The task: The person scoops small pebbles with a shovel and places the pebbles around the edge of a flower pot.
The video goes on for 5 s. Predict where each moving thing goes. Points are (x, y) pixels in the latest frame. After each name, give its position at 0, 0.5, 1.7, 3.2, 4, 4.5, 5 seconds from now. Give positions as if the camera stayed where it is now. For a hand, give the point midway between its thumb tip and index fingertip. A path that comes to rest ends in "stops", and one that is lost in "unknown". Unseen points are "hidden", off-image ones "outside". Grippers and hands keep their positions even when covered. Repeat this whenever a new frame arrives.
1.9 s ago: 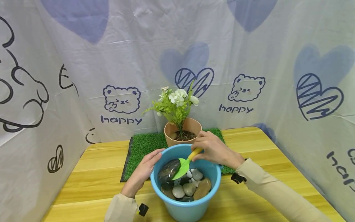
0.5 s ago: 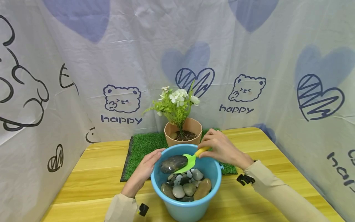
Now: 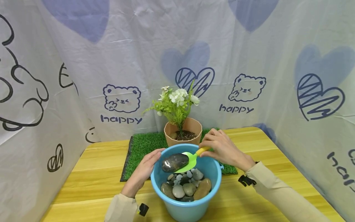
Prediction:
green toy shovel with yellow handle: (193, 158) (194, 155) (196, 153) (198, 144) (199, 132) (194, 132) (192, 133)
large dark oval stone: (175, 162) (176, 158) (178, 155) (180, 145) (183, 131) (180, 132) (178, 135)
right hand: (197, 151) (199, 149) (200, 147) (202, 139) (203, 129) (197, 129) (195, 131)

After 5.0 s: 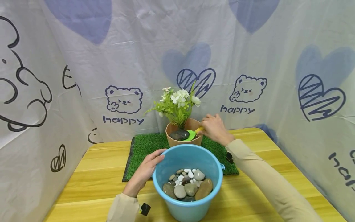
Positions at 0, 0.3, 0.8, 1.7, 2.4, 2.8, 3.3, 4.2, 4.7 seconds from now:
right hand: (196, 131) (196, 131) (197, 130) (198, 125) (198, 126) (198, 128) (202, 128) stops

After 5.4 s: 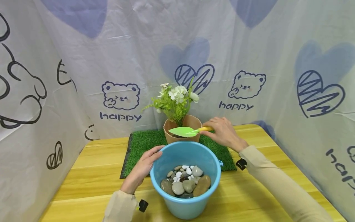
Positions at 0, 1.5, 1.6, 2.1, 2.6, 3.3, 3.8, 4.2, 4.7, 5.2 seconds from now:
green toy shovel with yellow handle: (191, 131) (188, 140) (187, 141) (186, 144) (186, 148) (193, 158) (201, 170) (203, 175) (198, 170) (192, 163)
tan-grey oval pebble: (189, 186) (189, 186) (189, 186) (189, 186) (189, 186) (189, 186) (189, 186) (189, 185) (184, 180) (179, 169)
right hand: (199, 130) (197, 136) (197, 136) (194, 139) (194, 141) (197, 147) (206, 154) (206, 159) (203, 157) (197, 153)

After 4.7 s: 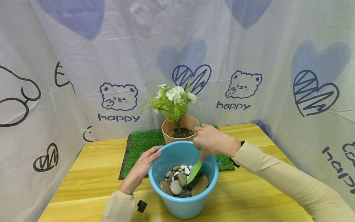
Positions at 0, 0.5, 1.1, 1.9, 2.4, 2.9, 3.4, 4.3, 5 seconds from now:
green toy shovel with yellow handle: (196, 170) (190, 163) (185, 165) (181, 163) (179, 160) (179, 161) (180, 160) (185, 155) (187, 155)
tan-grey oval pebble: (182, 179) (177, 169) (174, 168) (170, 167) (164, 168) (162, 169) (163, 170) (168, 162) (170, 163)
right hand: (200, 156) (195, 152) (192, 156) (188, 155) (185, 153) (184, 152) (184, 151) (191, 147) (193, 147)

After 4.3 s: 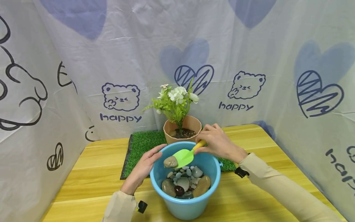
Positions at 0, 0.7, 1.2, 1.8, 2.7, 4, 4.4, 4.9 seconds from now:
green toy shovel with yellow handle: (187, 155) (189, 156) (189, 156) (194, 145) (198, 131) (193, 128) (192, 128) (190, 125)
tan-grey oval pebble: (170, 162) (172, 164) (172, 162) (176, 149) (181, 131) (179, 132) (176, 132) (171, 132)
right hand: (193, 147) (195, 148) (195, 148) (201, 141) (202, 129) (196, 126) (196, 124) (195, 122)

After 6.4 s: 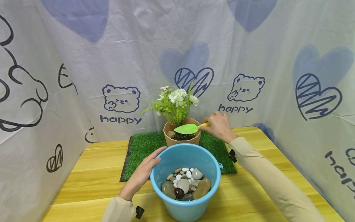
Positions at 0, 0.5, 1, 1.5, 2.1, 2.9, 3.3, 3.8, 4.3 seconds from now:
green toy shovel with yellow handle: (193, 128) (194, 129) (194, 132) (193, 142) (189, 151) (186, 162) (187, 168) (187, 170) (184, 173)
right hand: (199, 127) (200, 128) (201, 132) (200, 141) (197, 147) (195, 154) (195, 157) (192, 158) (188, 162)

